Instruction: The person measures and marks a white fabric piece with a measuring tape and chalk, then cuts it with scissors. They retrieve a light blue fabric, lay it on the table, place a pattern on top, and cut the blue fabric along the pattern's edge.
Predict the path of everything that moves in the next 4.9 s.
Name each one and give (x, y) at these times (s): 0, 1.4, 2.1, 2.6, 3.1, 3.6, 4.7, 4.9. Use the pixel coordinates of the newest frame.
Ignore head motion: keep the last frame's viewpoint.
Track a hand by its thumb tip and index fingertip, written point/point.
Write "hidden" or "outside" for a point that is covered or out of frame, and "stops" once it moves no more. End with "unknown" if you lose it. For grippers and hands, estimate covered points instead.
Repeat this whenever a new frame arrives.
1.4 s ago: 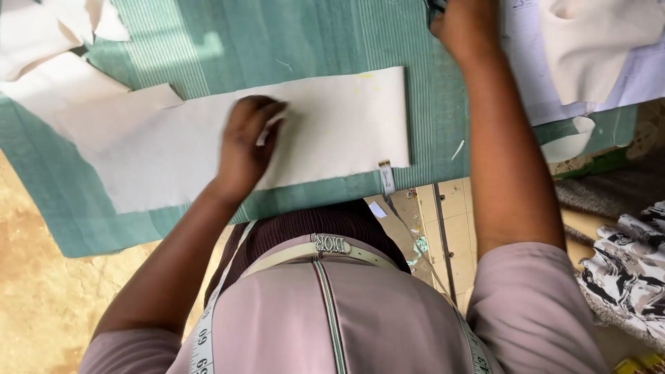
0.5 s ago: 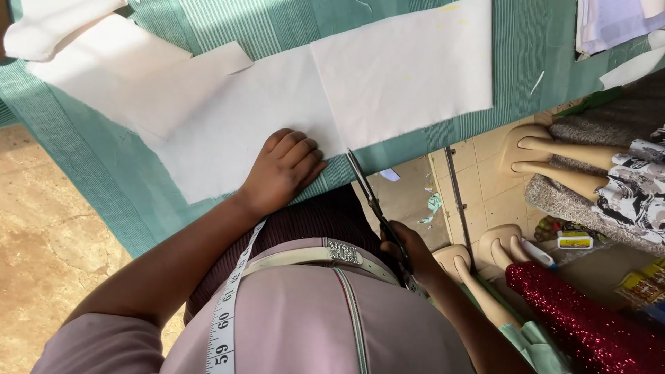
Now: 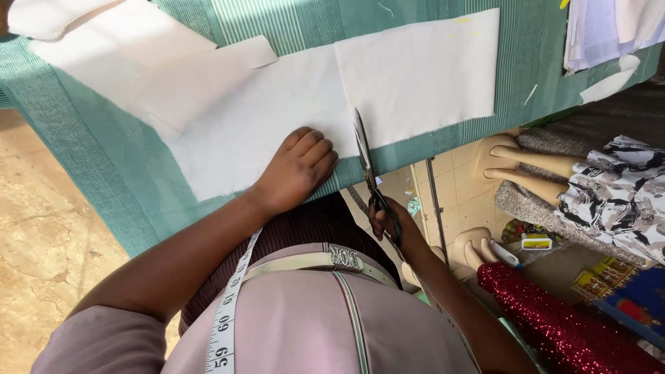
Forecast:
black-handled tailor's scissors: (371, 182) (480, 97) (534, 79) (479, 106) (478, 94) (510, 69) (535, 53) (531, 54)
large white fabric offcut: (208, 104) (231, 74) (482, 126) (482, 126) (482, 126) (482, 126) (482, 126) hidden
left hand: (339, 155)/(331, 153) (209, 52)/(181, 20) (474, 106)/(458, 57) (477, 110)/(462, 59) (448, 109)/(423, 65) (482, 132)/(488, 110) (502, 99)/(502, 86) (500, 98)/(501, 86)
right hand: (371, 210)/(369, 216) (476, 132)/(473, 149) (537, 114)/(547, 115) (499, 114)/(506, 100) (499, 107)/(502, 97) (526, 101)/(530, 87) (573, 77)/(576, 57) (568, 75)/(573, 59)

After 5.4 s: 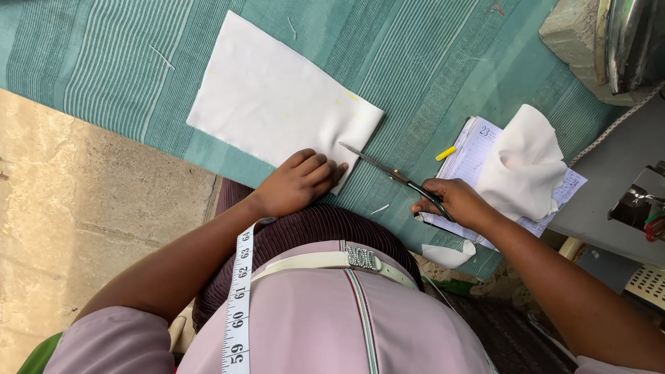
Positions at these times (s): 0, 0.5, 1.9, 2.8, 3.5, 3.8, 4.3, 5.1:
black-handled tailor's scissors: (398, 177) (381, 167) (325, 138) (304, 115) (297, 114) (298, 113) (284, 101) (277, 67)
white fabric strip with yellow chalk marks: (289, 91) (284, 89) (280, 87) (270, 76) (271, 76) (271, 77) (266, 69) (262, 60)
left hand: (337, 180)/(340, 169) (335, 177)/(335, 170) (329, 173)/(326, 173) (325, 171)/(326, 170) stops
right hand: (412, 208)/(426, 207) (397, 200)/(411, 199) (340, 170)/(359, 173) (331, 152)/(347, 151) (326, 152)/(341, 149) (326, 148)/(342, 148) (315, 141)/(333, 138) (307, 116)/(322, 113)

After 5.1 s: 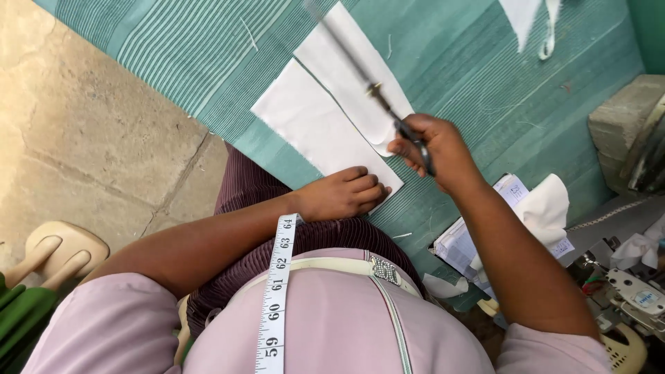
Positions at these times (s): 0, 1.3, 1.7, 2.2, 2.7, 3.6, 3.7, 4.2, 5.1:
black-handled tailor's scissors: (375, 91) (480, 103) stops
white fabric strip with yellow chalk marks: (355, 75) (435, 207) (395, 253) (320, 130) (346, 99) (346, 94) (346, 94) (346, 94) (325, 75)
plain white fabric strip: (322, 135) (323, 164) (323, 164) (323, 164) (323, 164) (341, 167) (340, 171) (323, 193) (325, 96)
left hand: (377, 195)/(380, 193) (355, 46)/(353, 34) (364, 255)/(412, 234) (211, 56)/(226, 35) outside (290, 134)/(301, 126) (294, 141)/(292, 138) (236, 3)/(237, 3) (350, 156)/(347, 161)
right hand: (384, 143)/(396, 144) (491, 246)/(494, 250) (421, 248)/(429, 223) (408, 229)/(414, 215) (458, 188)/(459, 184) (356, 194)/(365, 189) (365, 200)/(366, 197) (366, 239)/(371, 218) (375, 150)/(397, 125)

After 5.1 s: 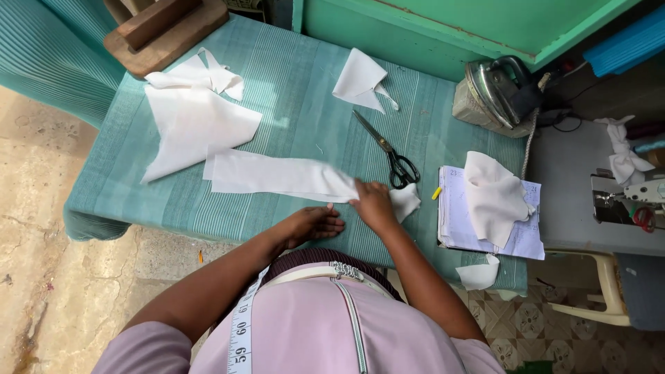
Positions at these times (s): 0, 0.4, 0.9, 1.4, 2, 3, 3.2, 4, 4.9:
black-handled tailor's scissors: (387, 148) (387, 148) (387, 148) (387, 148) (387, 148) (387, 148) (387, 148) (410, 123) (415, 137)
white fabric strip with yellow chalk marks: (296, 173) (303, 177) (361, 229) (352, 248) (346, 233) (633, 143) stops
plain white fabric strip: (301, 182) (326, 208) (369, 236) (363, 251) (376, 232) outside outside hidden hidden
left hand: (333, 204)/(339, 215) (326, 167)/(328, 166) (355, 227)/(347, 232) (357, 244)/(374, 226) (356, 205)/(365, 182) (339, 198)/(346, 194) (340, 202)/(346, 199) (257, 176)/(246, 160) (341, 92)/(338, 89)
right hand: (352, 201)/(353, 180) (348, 229)/(328, 251) (401, 200)/(394, 214) (366, 221)/(360, 215) (368, 237)/(360, 202) (579, 207)/(584, 200) (439, 211)/(440, 201) (409, 152)/(410, 138) (324, 247)/(335, 226)

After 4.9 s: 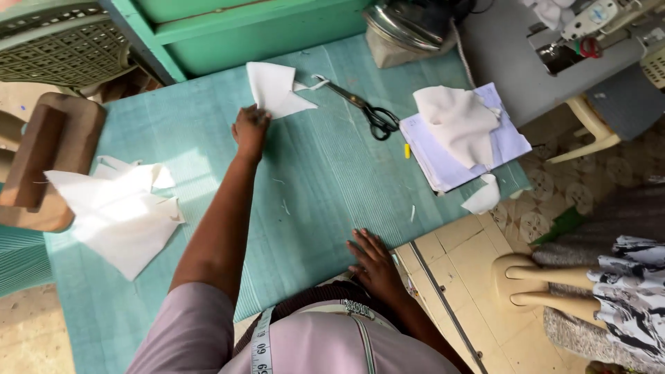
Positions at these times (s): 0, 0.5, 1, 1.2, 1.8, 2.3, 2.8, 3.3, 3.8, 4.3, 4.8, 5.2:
small triangular white fabric scrap: (275, 89) (156, 217) hidden hidden hidden hidden hidden hidden hidden hidden hidden hidden
sheer light blue fabric: hidden hidden hidden hidden hidden hidden hidden (506, 143) (606, 100) (628, 176) (592, 306) (489, 334)
wooden drawer of colourful scraps: hidden hidden (541, 147) (541, 147) (507, 140) (502, 157) (526, 155) stops
left hand: (270, 114)/(266, 112) (122, 204)/(106, 204) (362, 173)/(352, 155) (441, 154)/(437, 137) (532, 175)/(536, 161) (542, 169)/(541, 159) (537, 167)/(547, 156) (536, 167)/(546, 156) (571, 164)/(567, 133) (608, 204)/(596, 186) (552, 354)/(535, 349) outside
right hand: (347, 266)/(345, 242) (433, 277)/(434, 256) (521, 251)/(521, 235) (541, 231)/(543, 216) (506, 156)/(502, 142) (508, 175)/(505, 171) (493, 162)/(483, 158) (499, 150)/(497, 147) (593, 123)/(591, 119) (592, 155)/(572, 153) (580, 177)/(569, 164) (521, 195)/(507, 179)

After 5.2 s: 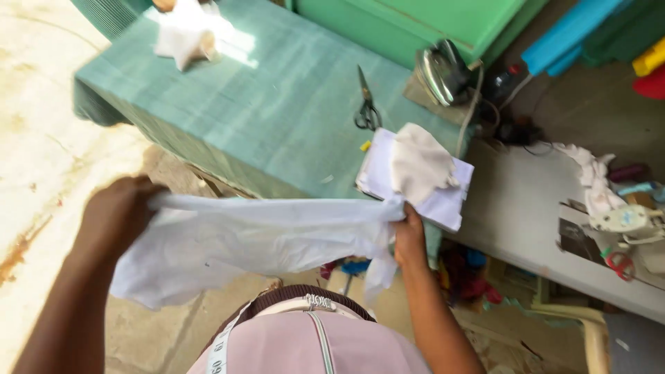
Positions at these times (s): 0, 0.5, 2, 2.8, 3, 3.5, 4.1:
sheer light blue fabric: (255, 239) (274, 17) (232, 64) (228, 102) (225, 97) (228, 112) (228, 112)
metal clothes iron: (445, 73) (445, 73) (445, 73) (445, 73) (445, 73) (445, 73) (433, 62)
left hand: (156, 202)/(166, 188) outside outside (241, 102)/(249, 79) (274, 119)/(287, 96) (287, 112)/(298, 91) (289, 111)/(303, 91)
right hand: (393, 212)/(394, 194) (410, 45)/(440, 33) (329, 60)/(332, 44) (297, 104)/(319, 87) (332, 91)/(360, 73) (401, 45)/(430, 27) (464, 47)/(467, 22)

